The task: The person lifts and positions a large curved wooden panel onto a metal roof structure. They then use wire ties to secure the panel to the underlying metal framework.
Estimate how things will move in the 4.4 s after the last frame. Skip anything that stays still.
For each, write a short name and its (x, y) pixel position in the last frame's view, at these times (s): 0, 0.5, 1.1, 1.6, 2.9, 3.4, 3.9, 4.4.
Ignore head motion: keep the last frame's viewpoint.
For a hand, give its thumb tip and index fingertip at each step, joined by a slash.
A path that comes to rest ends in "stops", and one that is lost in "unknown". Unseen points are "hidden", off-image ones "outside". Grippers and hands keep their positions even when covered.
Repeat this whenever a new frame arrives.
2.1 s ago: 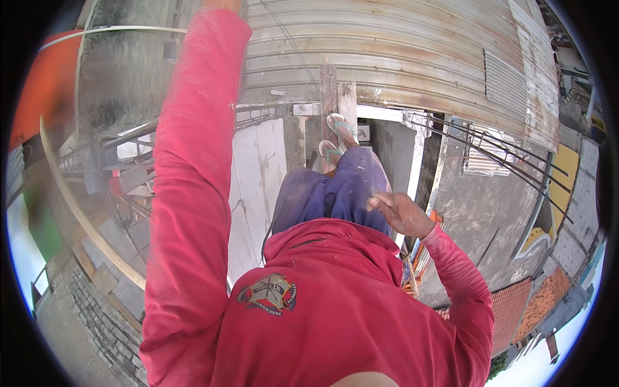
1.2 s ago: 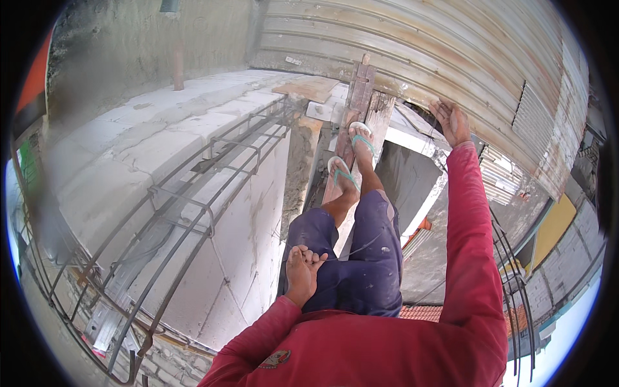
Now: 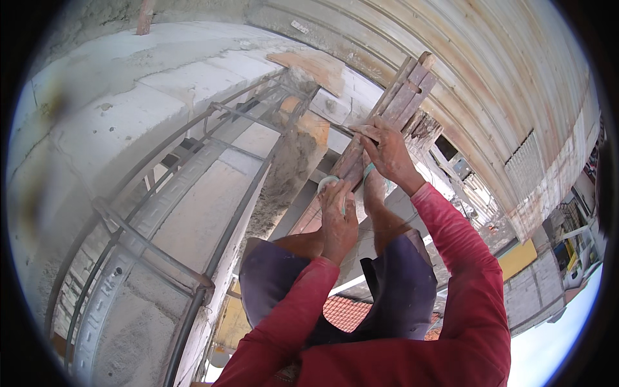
thin metal tie wire: (354, 164) (352, 139) (318, 115) (326, 130) (339, 116) (348, 112) (346, 113) (334, 114)
left hand: (354, 198)/(342, 180) (341, 135)/(349, 134) (347, 129)/(350, 124) (336, 134)/(340, 128) (341, 119)/(340, 111) (336, 123)/(339, 116) (342, 131)/(343, 123) (350, 119)/(354, 112)
right hand: (360, 138)/(353, 127) (364, 128)/(366, 125) (326, 117)/(327, 116) (309, 111)/(309, 112) (286, 96)/(285, 96) (287, 87)/(283, 89) (294, 81)/(288, 80) (289, 93)/(287, 92)

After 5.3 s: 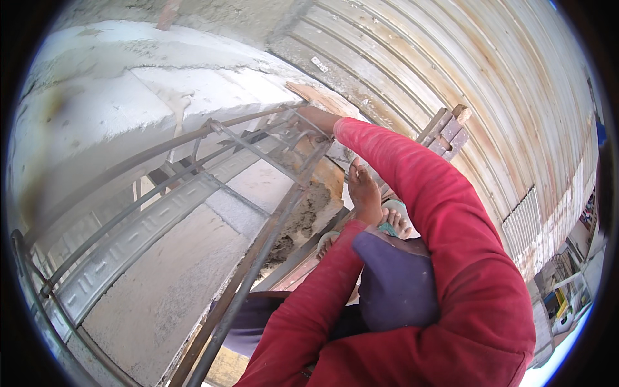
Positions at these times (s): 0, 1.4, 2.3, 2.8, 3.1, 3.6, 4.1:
thin metal tie wire: (339, 161) (331, 160) (333, 160) (328, 155) (323, 157) stops
left hand: (361, 167)/(361, 159) (350, 164)/(346, 155) (351, 168)/(346, 159) (345, 164)/(335, 153) (337, 162)/(333, 153) (357, 177)/(341, 166) (361, 178)/(344, 166)
right hand: (297, 129)/(293, 126) (299, 112)/(299, 106) (315, 112)/(317, 108) (300, 124)/(302, 120) (292, 127)/(295, 121) (302, 126)/(303, 123) (304, 126)/(294, 117)

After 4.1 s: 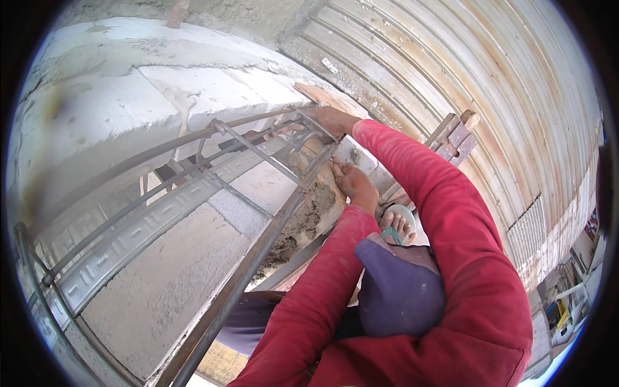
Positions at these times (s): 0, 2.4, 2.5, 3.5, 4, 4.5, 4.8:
left hand: (366, 182)/(350, 169) (344, 162)/(344, 156) (346, 162)/(346, 157) (350, 164)/(350, 156) (346, 166)/(346, 158) stops
right hand: (310, 129)/(300, 120) (315, 99)/(312, 101) (315, 99)/(312, 100) (312, 108)/(301, 112) (317, 98)/(311, 100) (315, 98)/(311, 99) (318, 110)/(322, 111)

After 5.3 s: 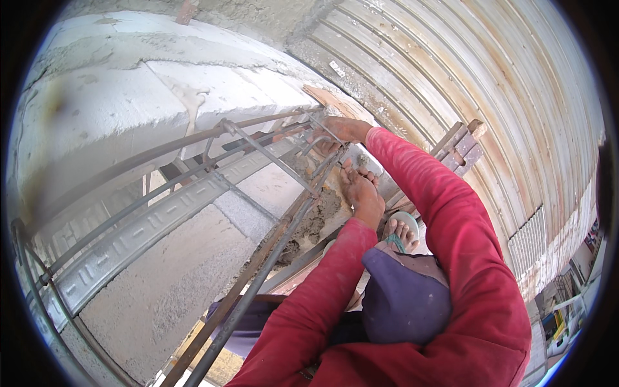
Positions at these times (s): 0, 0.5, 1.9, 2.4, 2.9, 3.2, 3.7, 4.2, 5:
right hand: (314, 135)/(314, 141) (321, 151)/(317, 142) (318, 99)/(317, 100) (318, 101)/(318, 101) (321, 101)/(320, 102) (322, 102)/(320, 101) (320, 101)/(317, 101) (315, 101)/(312, 102) (312, 107)/(310, 110)

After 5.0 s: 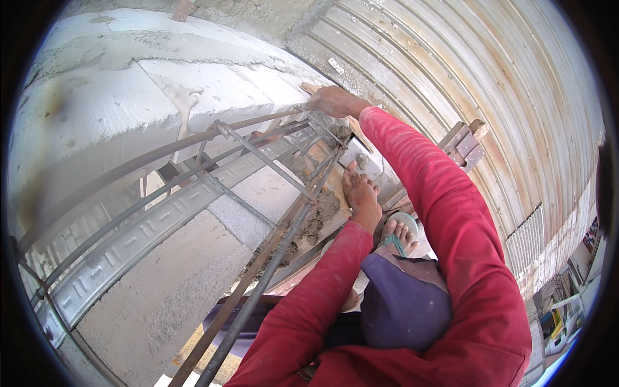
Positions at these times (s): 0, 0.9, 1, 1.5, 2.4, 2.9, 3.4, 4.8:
right hand: (310, 105)/(308, 108) (315, 104)/(309, 107) (316, 104)/(311, 105) (313, 122)/(319, 124) (317, 94)/(320, 94) (323, 98)/(322, 100) (339, 89)/(340, 91) (338, 97)/(336, 96)

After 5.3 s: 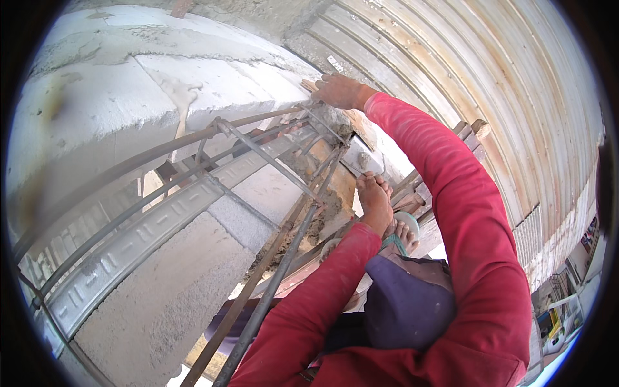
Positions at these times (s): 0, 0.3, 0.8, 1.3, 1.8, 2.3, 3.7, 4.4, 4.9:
thin metal tie wire: (350, 169) (350, 175) (320, 92) (336, 94) (340, 95) (336, 84) (328, 95) (333, 90) (293, 86)
left hand: (370, 176)/(370, 172) (375, 183)/(375, 179) (372, 186)/(371, 181) (359, 164)/(348, 160) (368, 164)/(359, 164) (358, 160)/(351, 159) (349, 160)/(350, 155) (369, 175)/(365, 164) (356, 208)/(361, 207)
right hand: (320, 99)/(316, 98) (323, 96)/(322, 94) (338, 86)/(334, 86) (364, 87)/(358, 88) (367, 89)/(364, 94) (365, 73)/(361, 78) (356, 85)/(359, 91) (358, 78)/(355, 75) (284, 61)/(287, 64)

